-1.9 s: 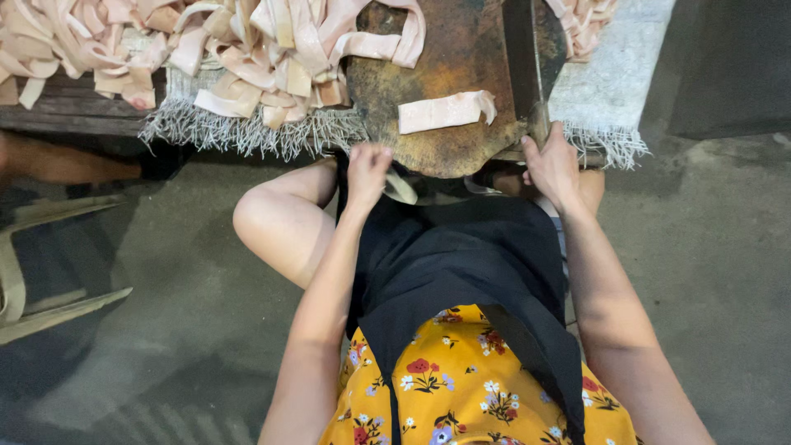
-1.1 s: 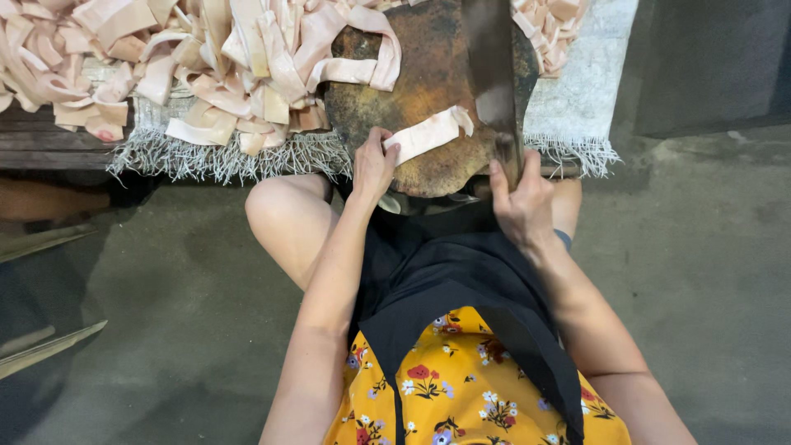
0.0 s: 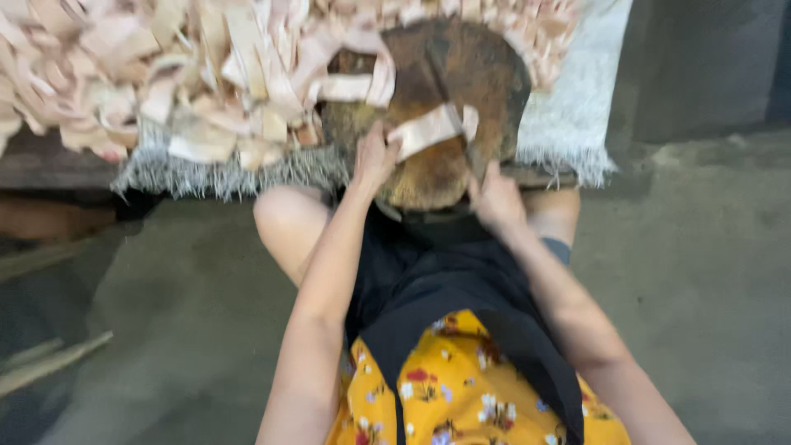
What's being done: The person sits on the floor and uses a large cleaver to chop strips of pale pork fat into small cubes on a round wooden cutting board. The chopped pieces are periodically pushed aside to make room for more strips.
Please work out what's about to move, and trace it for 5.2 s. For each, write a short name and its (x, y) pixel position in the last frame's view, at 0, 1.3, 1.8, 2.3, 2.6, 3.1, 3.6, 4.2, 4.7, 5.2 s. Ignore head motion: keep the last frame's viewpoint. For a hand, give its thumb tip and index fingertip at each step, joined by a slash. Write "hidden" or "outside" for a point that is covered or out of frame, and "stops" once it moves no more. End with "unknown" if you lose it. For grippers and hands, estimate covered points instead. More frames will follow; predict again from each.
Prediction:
large cleaver: (452, 109) (455, 71) (445, 100) (486, 71) (456, 94) (508, 59) (471, 77) (445, 100) (483, 73) (458, 89)
left hand: (398, 139)/(391, 130) (390, 132)/(390, 124) (386, 139)/(381, 132) (402, 128)/(396, 122) (399, 127)/(393, 120) (407, 128)/(399, 121) (410, 126)/(404, 118) (410, 127)/(405, 121) (400, 119)/(399, 113) (419, 132)/(432, 117)
right hand: (466, 171)/(488, 163) (481, 159)/(498, 142) (467, 174)/(483, 167) (486, 159)/(502, 149) (482, 166)/(489, 165) (497, 155)/(508, 144) (485, 156)/(491, 161) (469, 170)/(480, 172) (473, 161)/(488, 149) (477, 158)/(484, 157)

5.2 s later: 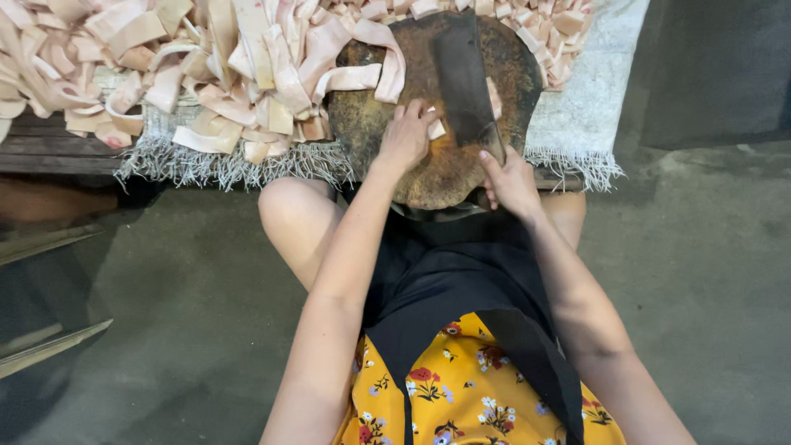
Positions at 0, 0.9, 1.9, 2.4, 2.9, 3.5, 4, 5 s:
large cleaver: (465, 84) (471, 67) (478, 100) (476, 97) (483, 95) (484, 90) (486, 89) (493, 61)
pork fat strip with a curled tip: (434, 127) (423, 115) hidden hidden hidden hidden hidden hidden
long pork fat strip: (393, 62) (393, 62) (386, 9) (409, 107) (430, 90) (434, 88) (432, 112) (422, 120)
left hand: (423, 127)/(437, 112) (423, 124)/(418, 108) (385, 22)/(381, 3) (419, 142)/(426, 118) (383, 88)/(392, 76) (393, 98)/(401, 76) (390, 122)/(384, 117) (394, 130)/(389, 126)
right hand: (481, 155)/(488, 155) (482, 153)/(489, 159) (494, 173)/(507, 173) (493, 169)/(506, 167) (494, 169)/(509, 166) (495, 168)/(510, 169) (498, 165)/(510, 164) (503, 142)/(517, 128)

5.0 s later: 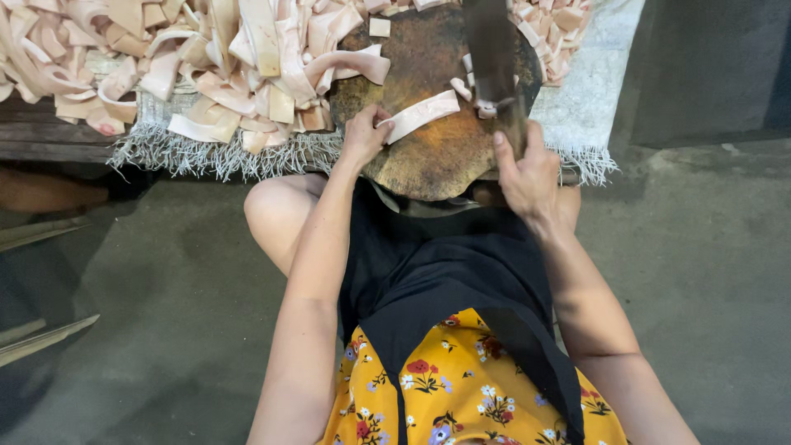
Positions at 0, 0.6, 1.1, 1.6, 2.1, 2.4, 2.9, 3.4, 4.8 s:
large cleaver: (492, 56) (461, 78) (438, 87) (481, 62) (447, 90) (470, 63) (444, 94) (421, 107) (479, 98)
curved pork fat strip: (351, 61) (351, 61) (351, 61) (351, 61) (351, 61) (351, 61) (351, 61) (351, 61) (418, 117)
left hand: (391, 125)/(386, 121) (392, 124)/(388, 118) (397, 122)/(390, 116) (401, 119)/(397, 111) (403, 118)/(400, 113) (409, 112)/(404, 107) (410, 114)/(410, 110) (405, 113)/(401, 110) (370, 114)/(361, 104)
right hand: (501, 137)/(515, 124) (481, 150)/(494, 146) (459, 157)/(478, 153) (487, 148)/(501, 141) (474, 163)/(487, 163) (481, 150)/(495, 137) (467, 168)/(480, 164) (447, 171)/(468, 166) (493, 175)/(505, 177)

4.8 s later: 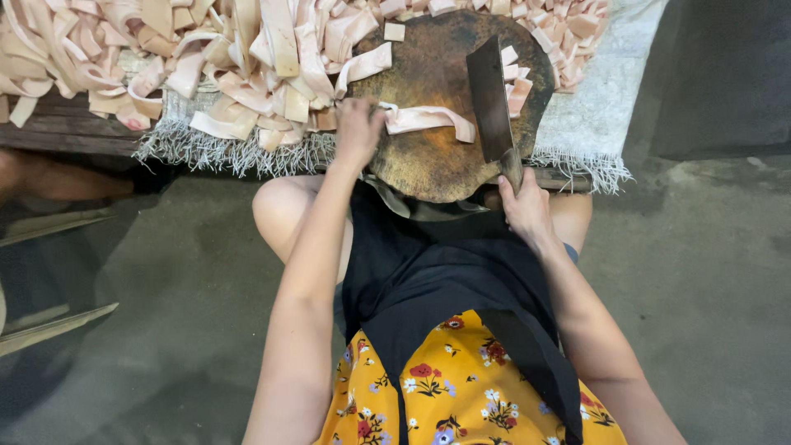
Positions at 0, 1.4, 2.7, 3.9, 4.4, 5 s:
large cleaver: (491, 101) (490, 99) (498, 52) (464, 89) (447, 84) (483, 61)
curved pork fat strip: (428, 119) (431, 100) (426, 119) (419, 125) (429, 122) (431, 121)
left hand: (381, 115)/(373, 105) (397, 109)/(408, 113) (388, 127)/(389, 119) (398, 127)/(394, 118) (407, 127)/(404, 120) (417, 123)/(411, 118)
right hand: (502, 178)/(514, 181) (502, 173)/(514, 176) (499, 141)/(513, 133) (486, 161)/(499, 163) (469, 158)/(489, 153) (481, 152)/(498, 141)

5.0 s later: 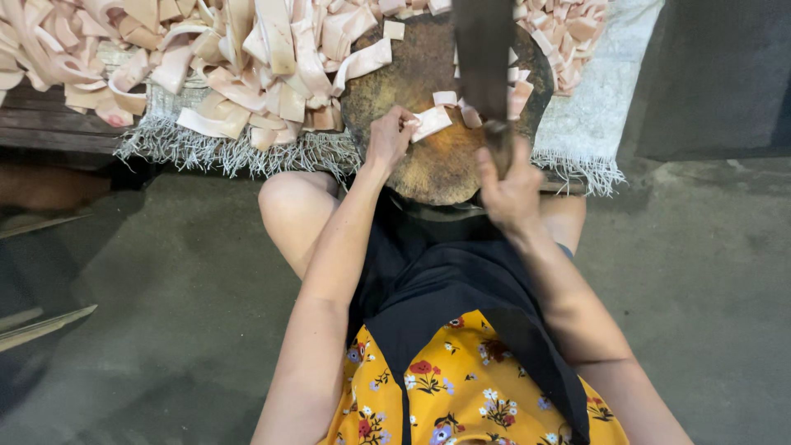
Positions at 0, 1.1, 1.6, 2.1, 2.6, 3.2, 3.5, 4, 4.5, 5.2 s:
large cleaver: (484, 64) (436, 104) (431, 150) (484, 105) (476, 68) (469, 94) (494, 62) (465, 98) (454, 90) (441, 84)
pale pork fat strip: (363, 61) (363, 61) (363, 61) (436, 52) (422, 122) (415, 125) (424, 122) (423, 125) stops
left hand: (414, 124)/(408, 120) (421, 131)/(419, 120) (346, 90)/(330, 72) (406, 84)/(409, 77) (396, 132)/(392, 126) (395, 132)/(392, 124) (404, 130)/(401, 122) (406, 132)/(402, 124) stops
right hand: (482, 156)/(498, 144) (463, 172)/(479, 171) (472, 217)/(486, 206) (496, 181)/(511, 181) (494, 158)/(508, 147) (484, 165)/(490, 169) (491, 152)/(506, 144) (480, 169)/(484, 171) (466, 162)/(487, 158) (456, 168)/(475, 163)

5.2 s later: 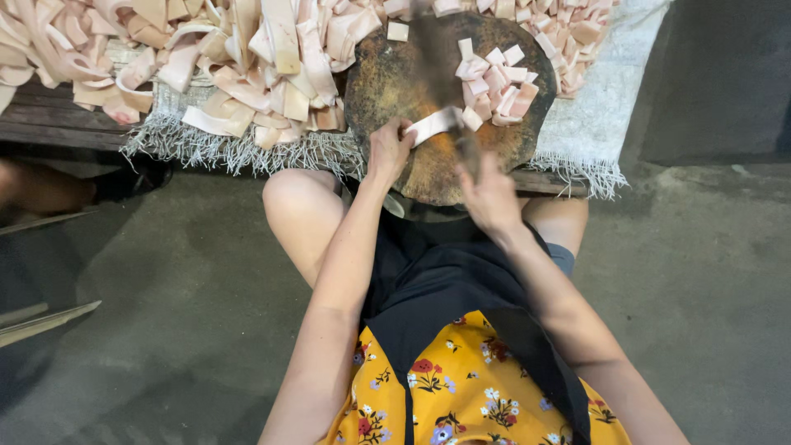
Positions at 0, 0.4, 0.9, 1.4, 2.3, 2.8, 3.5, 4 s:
large cleaver: (442, 82) (444, 102) (421, 115) (457, 70) (473, 100) (473, 97) (469, 95) (445, 93)
wide pork fat strip: hidden hidden (352, 26) (352, 26) (346, 15) (369, 69) (358, 76) (358, 76)
left hand: (412, 131)/(408, 125) (412, 129)/(411, 121) (409, 125)/(406, 121) (405, 126)/(405, 116) (321, 24)/(319, 12) (354, 96)/(339, 83) (412, 131)/(401, 116) (400, 132)/(393, 124)
right hand: (457, 166)/(476, 161) (469, 173)/(485, 167) (452, 183)/(470, 177) (481, 173)/(490, 169) (492, 178)/(509, 174) (489, 175)/(507, 169) (489, 170)/(505, 169) (469, 164)/(491, 162)

